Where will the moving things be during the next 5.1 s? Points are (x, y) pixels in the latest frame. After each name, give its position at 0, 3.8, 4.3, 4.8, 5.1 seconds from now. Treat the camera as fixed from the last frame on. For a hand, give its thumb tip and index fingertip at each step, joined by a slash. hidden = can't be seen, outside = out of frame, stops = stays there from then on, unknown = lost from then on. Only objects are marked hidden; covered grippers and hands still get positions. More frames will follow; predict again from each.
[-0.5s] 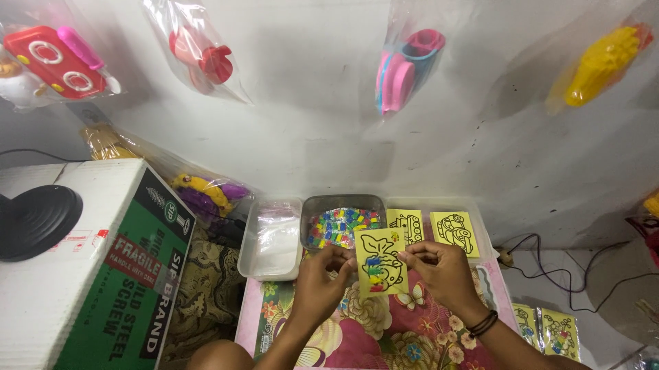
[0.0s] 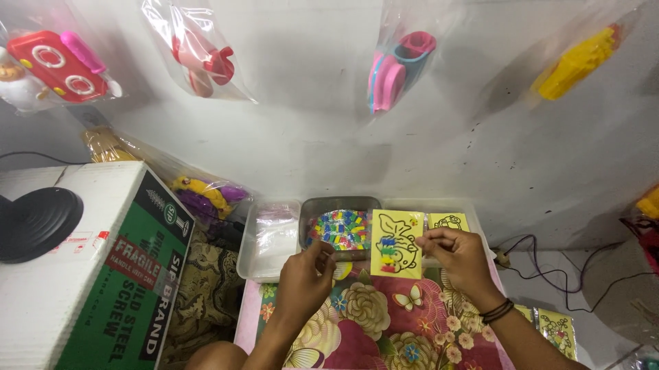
bagged yellow fish picture card with colored pieces: (396, 244) (523, 328) (518, 270) (518, 270) hidden
right hand: (417, 243)/(416, 239) (535, 329)/(534, 315) (538, 244)/(534, 241) (454, 279)/(446, 264) (420, 307)/(411, 293)

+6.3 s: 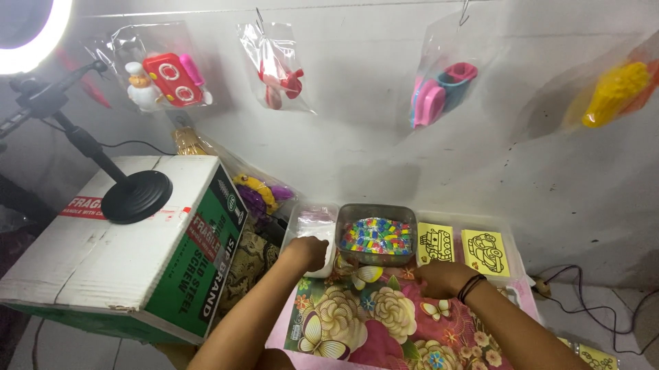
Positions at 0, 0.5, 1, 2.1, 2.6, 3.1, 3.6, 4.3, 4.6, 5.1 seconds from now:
small clear plastic bag: hidden hidden hidden (314, 201) (405, 239) (398, 235) (399, 235) (398, 239) (400, 241) (403, 250)
left hand: (319, 257)/(324, 245) (317, 255)/(320, 243) (314, 251)/(318, 245) (322, 230)/(317, 227) (409, 281)/(401, 273) (400, 225)/(381, 210) (394, 245)/(388, 250) (392, 255)/(383, 260) (395, 257)/(390, 261) (398, 268)/(399, 269)
right hand: (422, 295)/(419, 287) (415, 283)/(412, 275) (412, 282)/(408, 274) (421, 287)/(416, 274) (412, 242)/(423, 260) (420, 231)/(422, 241) (416, 233)/(413, 231) (431, 227)/(430, 237) (426, 232)/(422, 244) (417, 258)/(405, 271)

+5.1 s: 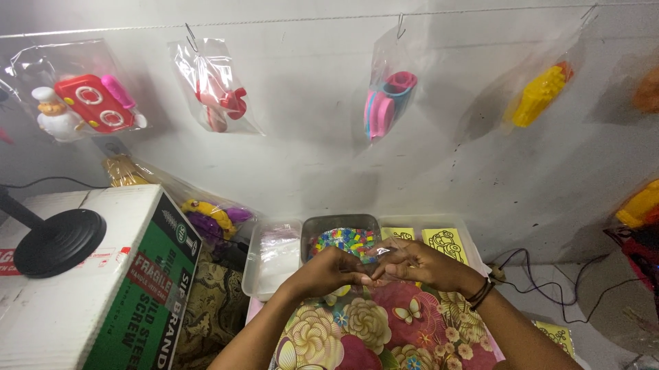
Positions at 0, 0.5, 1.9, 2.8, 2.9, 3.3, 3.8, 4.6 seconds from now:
small clear plastic bag: (371, 263) (370, 272) (350, 274) (350, 276) (349, 276) (347, 272) (345, 274) (348, 279)
yellow car picture card: (445, 245) (445, 245) (445, 245) (445, 244) (443, 246) (411, 255) (402, 263) (406, 267)
left hand: (368, 282)/(369, 282) (377, 287)/(374, 281) (356, 277)/(353, 283) (353, 278)/(345, 286) (351, 278)/(345, 285) (348, 271)/(334, 278) (345, 274)/(343, 274) (340, 279)/(340, 281)
right hand: (385, 271)/(375, 285) (384, 262)/(362, 259) (434, 260)/(433, 259) (439, 250)/(436, 244) (444, 242)/(441, 238) (416, 241)/(405, 252) (416, 252)/(395, 241) (418, 253)/(406, 235)

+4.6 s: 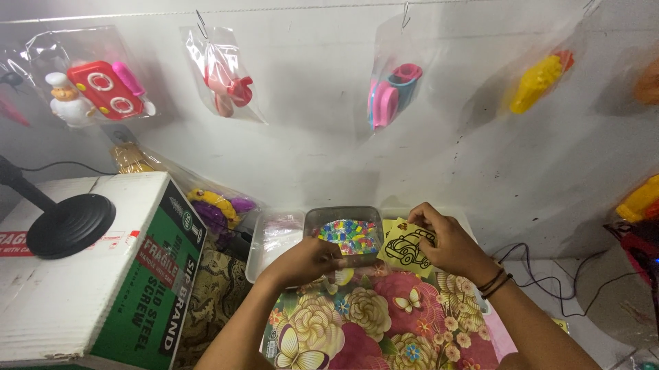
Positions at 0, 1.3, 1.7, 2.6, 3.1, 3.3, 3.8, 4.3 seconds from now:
yellow car picture card: (408, 248) (399, 264) (398, 267) (389, 273) (384, 271) (378, 254) (378, 251) (369, 266)
left hand: (342, 266)/(343, 267) (346, 270)/(345, 273) (348, 273)/(348, 277) (353, 277)/(359, 275) (360, 273)/(364, 271) (357, 257)/(359, 258) (353, 257)/(354, 259) (362, 260)/(362, 261)
right hand: (419, 241)/(408, 224) (404, 252)/(385, 237) (400, 255)/(383, 238) (393, 265)/(373, 241) (386, 260)/(375, 230) (394, 242)/(390, 212) (404, 236)/(397, 226) (393, 245)/(383, 238)

